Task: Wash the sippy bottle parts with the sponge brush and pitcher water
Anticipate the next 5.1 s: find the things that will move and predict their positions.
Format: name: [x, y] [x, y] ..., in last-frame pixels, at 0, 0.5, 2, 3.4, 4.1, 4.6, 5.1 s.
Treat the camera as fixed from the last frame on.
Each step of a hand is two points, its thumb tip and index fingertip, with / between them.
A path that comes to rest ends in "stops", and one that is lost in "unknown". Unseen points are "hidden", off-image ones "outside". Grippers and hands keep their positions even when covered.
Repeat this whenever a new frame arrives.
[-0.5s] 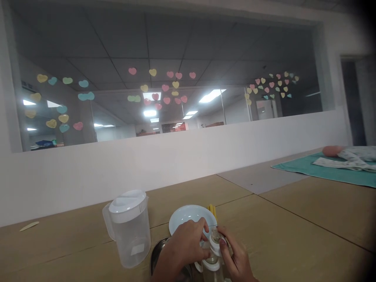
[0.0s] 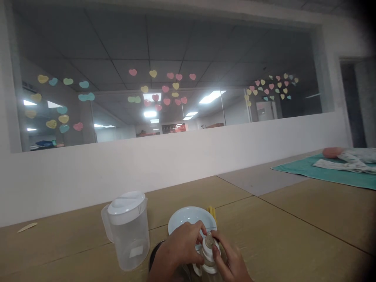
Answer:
clear dome bottle cap: hidden hidden hidden hidden hidden [170, 254] [168, 230]
left hand: [203, 267]/[206, 236] outside/[208, 238] [204, 277]/[208, 235] [200, 274]/[204, 227] [205, 279]/[205, 237] [177, 253]/[180, 222] [173, 237]/[168, 227]
right hand: [214, 246]/[208, 237] [211, 245]/[201, 236] [206, 226]/[200, 226] [215, 250]/[210, 241] [202, 243]/[203, 229] [198, 246]/[199, 239] [199, 247]/[200, 233]

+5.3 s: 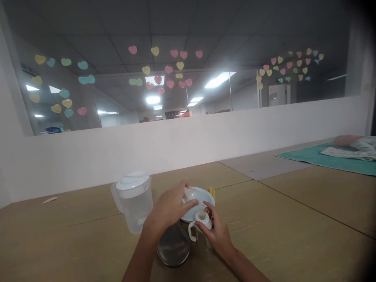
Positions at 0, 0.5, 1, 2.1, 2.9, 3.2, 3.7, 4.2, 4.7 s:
clear dome bottle cap: [190, 195] [202, 211] [201, 212] [204, 214] [188, 207] hidden hidden hidden hidden
left hand: [196, 200]/[190, 189] [205, 220]/[204, 206] [205, 223]/[203, 207] [204, 224]/[203, 213] [195, 212]/[192, 206] [192, 198]/[194, 197] [201, 219]/[203, 211] [204, 206]/[202, 207] [201, 211]/[198, 212]
right hand: [199, 219]/[203, 203] [200, 218]/[201, 207] [200, 220]/[201, 211] [199, 223]/[202, 198] stops

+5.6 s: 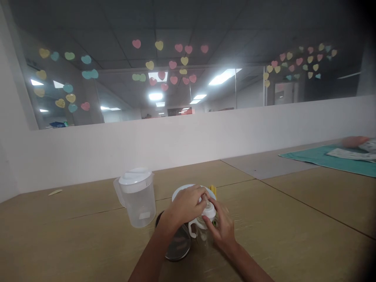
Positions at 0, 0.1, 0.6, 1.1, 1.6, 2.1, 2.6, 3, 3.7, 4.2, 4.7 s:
white bottle collar ring: [209, 211] [210, 212] [213, 215] [219, 213] [221, 209] [231, 207] [212, 204] [210, 205] [207, 206] stops
clear silicone nipple: [207, 204] [208, 205] [213, 208] [219, 206] [221, 207] [209, 188] [190, 204] hidden hidden hidden hidden
weighted sippy straw: hidden hidden hidden hidden hidden [203, 230] [203, 230] [203, 231] [198, 206] [192, 197] [191, 189]
left hand: [203, 198]/[208, 200] [211, 204]/[213, 201] [220, 203]/[219, 206] [221, 201]/[220, 204] [230, 214]/[230, 207] [213, 191]/[211, 191] [186, 206]/[189, 199] [211, 222]/[211, 211] [201, 199]/[201, 189] [190, 179]/[190, 174] [194, 184]/[195, 178]
right hand: [206, 214]/[209, 198] [207, 215]/[209, 201] [210, 217]/[216, 204] [215, 217]/[220, 202] [213, 209]/[214, 199] [219, 205]/[228, 198] [208, 206]/[209, 200] [206, 207]/[205, 201] [203, 208]/[203, 203] [204, 208]/[206, 205] [204, 208]/[206, 204]

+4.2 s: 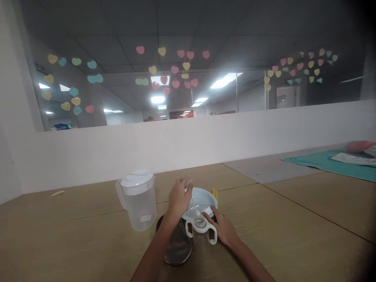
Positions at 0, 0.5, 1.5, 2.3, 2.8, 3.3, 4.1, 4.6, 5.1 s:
translucent lidded pitcher: [140, 200] [140, 200] [140, 200] [143, 198] [142, 189] [153, 190] [157, 192] [144, 194] [144, 199]
white bottle collar ring: [208, 212] [208, 212] [195, 206] stops
weighted sippy straw: [193, 201] [192, 192] hidden hidden hidden hidden hidden hidden hidden
thin wire straw brush: hidden [204, 204] [204, 204] [197, 202] [194, 201] [200, 209] [201, 209] [207, 204] [207, 204]
left hand: [191, 183]/[191, 177] [195, 187]/[196, 181] [121, 177]/[122, 177] [129, 173]/[123, 170] [142, 167]/[139, 160] [166, 171]/[164, 161] [169, 173]/[165, 162] [131, 174]/[118, 175] [125, 182]/[118, 184]
right hand: [205, 212]/[207, 209] [205, 212]/[207, 208] [215, 204]/[209, 210] [190, 209]/[187, 209] [195, 199]/[194, 201] [210, 212]/[205, 215] [207, 216]/[204, 221] [206, 216]/[208, 226] [206, 217]/[208, 228]

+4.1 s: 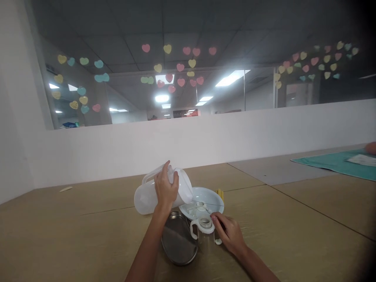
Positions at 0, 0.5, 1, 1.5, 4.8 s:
translucent lidded pitcher: [163, 191] [149, 193] [149, 197] [147, 194] [147, 194]
thin wire straw brush: [207, 210] [213, 205] [213, 205] [213, 205] hidden
left hand: [175, 172]/[170, 161] [137, 172]/[124, 173] [130, 180]/[123, 182] [133, 178]/[121, 175] unknown
right hand: [213, 218]/[210, 222] [213, 217]/[214, 228] [213, 218]/[214, 230] [228, 205]/[221, 212] unknown

